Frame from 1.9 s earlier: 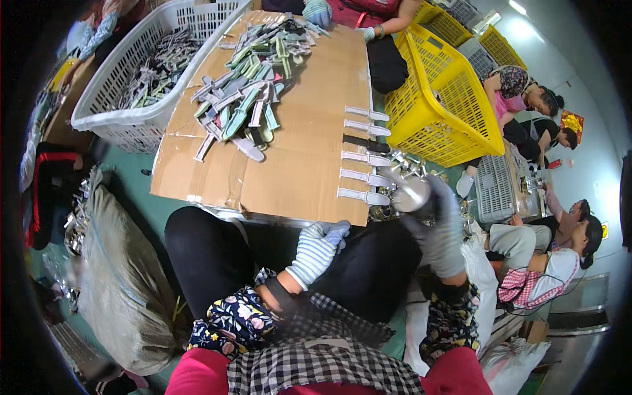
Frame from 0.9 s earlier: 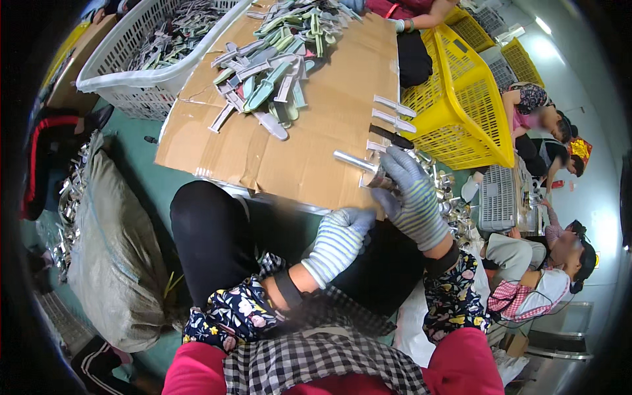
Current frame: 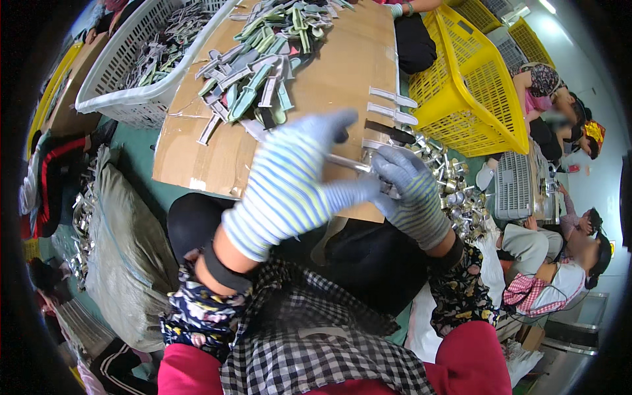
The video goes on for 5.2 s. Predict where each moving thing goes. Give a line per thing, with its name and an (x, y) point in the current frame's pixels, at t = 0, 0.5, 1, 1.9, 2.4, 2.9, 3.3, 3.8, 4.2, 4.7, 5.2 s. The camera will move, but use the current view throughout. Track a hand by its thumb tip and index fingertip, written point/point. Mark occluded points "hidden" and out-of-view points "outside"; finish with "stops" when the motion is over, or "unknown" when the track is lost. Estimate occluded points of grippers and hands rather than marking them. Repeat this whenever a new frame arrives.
metal cylindrical holder with stem: (380, 173) (368, 170) (379, 165) (384, 135) (378, 128) (389, 121) (382, 105) (383, 98) (396, 88) (394, 70) hidden
taped set of grey and black plastic handles: (389, 127) (389, 127) (389, 127) (384, 103) (381, 119) (391, 115) (382, 102) (379, 94) (398, 93) (419, 93) hidden
left hand: (367, 182)/(354, 119) (376, 193)/(369, 144) (374, 186)/(372, 146) (378, 146)/(367, 131) (364, 93)/(356, 95) (397, 105)/(390, 109) (372, 63)/(368, 82) (344, 30)/(340, 43) (399, 84)/(381, 74) (395, 63)/(387, 67) (375, 34)/(362, 42)
right hand: (375, 195)/(379, 161) (381, 171)/(380, 157) (440, 151)/(443, 131) (382, 161)/(378, 118) (383, 145)/(382, 112) (386, 143)/(399, 89) (383, 126)/(390, 83) (386, 119)/(386, 89) (393, 109)/(393, 88) (401, 88)/(402, 79) (379, 64)/(377, 37)

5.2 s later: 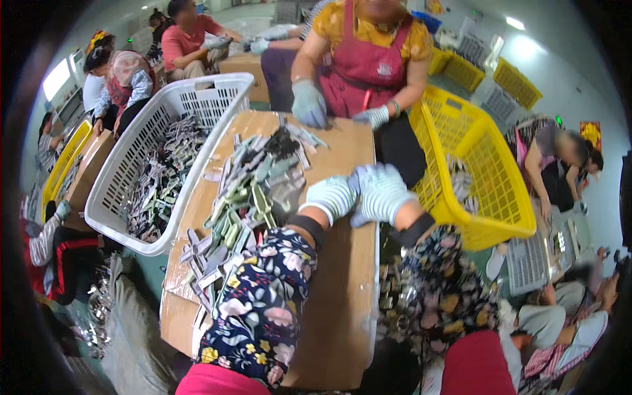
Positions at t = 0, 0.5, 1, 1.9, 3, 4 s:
metal cylindrical holder with stem: hidden hidden hidden hidden (344, 320) (350, 276)
taped set of grey and black plastic handles: hidden hidden hidden (396, 211) hidden (375, 296)
left hand: (356, 182)/(347, 188) (354, 293)/(349, 280) (363, 257)/(351, 261) (377, 179)/(364, 190) (342, 305)/(334, 297) (330, 288)/(328, 266)
right hand: (362, 219)/(360, 184) (361, 306)/(366, 279) (362, 299)/(376, 264) (374, 214)/(372, 198) (346, 348)/(356, 301) (343, 291)/(344, 244)

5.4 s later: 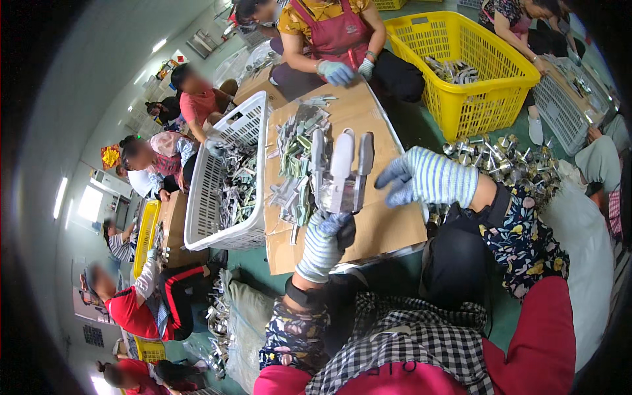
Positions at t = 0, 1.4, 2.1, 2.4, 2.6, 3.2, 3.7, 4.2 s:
metal cylindrical holder with stem: (339, 194) (304, 215) (310, 250) (313, 223) (329, 222) (335, 238) (335, 232) (349, 282)
taped set of grey and black plastic handles: (342, 163) (292, 185) (277, 221) (303, 186) (316, 186) (326, 215) (325, 209) (345, 273)
left hand: (342, 211)/(350, 211) (294, 242)/(324, 235) (256, 237)/(278, 216) (304, 247)/(298, 220) (317, 246)/(339, 218) (336, 267)/(298, 235) (306, 261)/(321, 218) (321, 296)/(302, 246)
right hand: (389, 203)/(383, 190) (375, 198)/(368, 183) (349, 224)/(322, 184) (348, 234)/(336, 177) (331, 275)/(328, 196) (324, 280)/(323, 195) (317, 269)/(340, 179) (370, 298)/(330, 226)

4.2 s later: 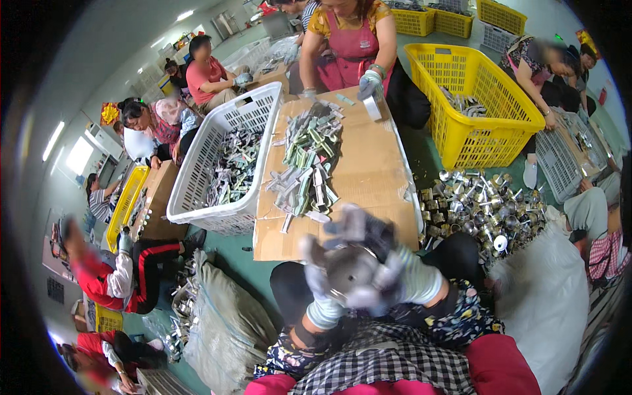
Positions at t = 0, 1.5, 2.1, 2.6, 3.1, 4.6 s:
metal cylindrical holder with stem: (351, 271) (363, 297) (367, 294) (368, 240) (359, 243) (478, 93)
taped set of grey and black plastic handles: (348, 261) (363, 290) (367, 288) (370, 220) (360, 220) (464, 100)
left hand: (320, 281)/(307, 228) (363, 286)/(375, 281) (346, 286)/(345, 280) (340, 239)/(349, 206) (352, 265)/(349, 221) (353, 214)/(362, 219)
right hand: (377, 285)/(336, 214) (400, 210)/(347, 248) (387, 225)/(350, 245) (405, 205)/(375, 202) (339, 265)/(372, 203) (491, 87)/(481, 88)

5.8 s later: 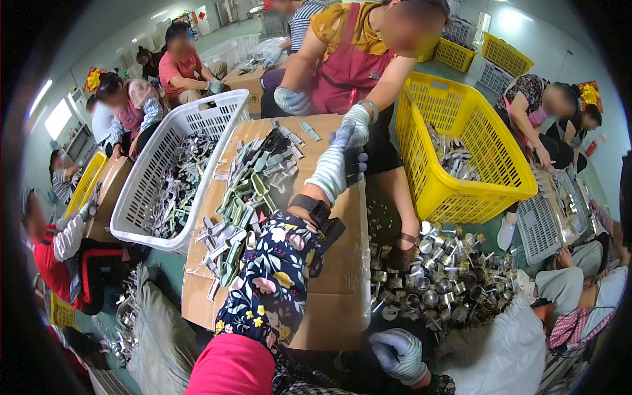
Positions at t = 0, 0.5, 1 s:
left hand: (345, 125)/(360, 145) (352, 184)/(354, 193) (321, 383)/(327, 386)
right hand: (374, 347)/(375, 338) (380, 342)/(381, 335) (388, 365)/(391, 350)

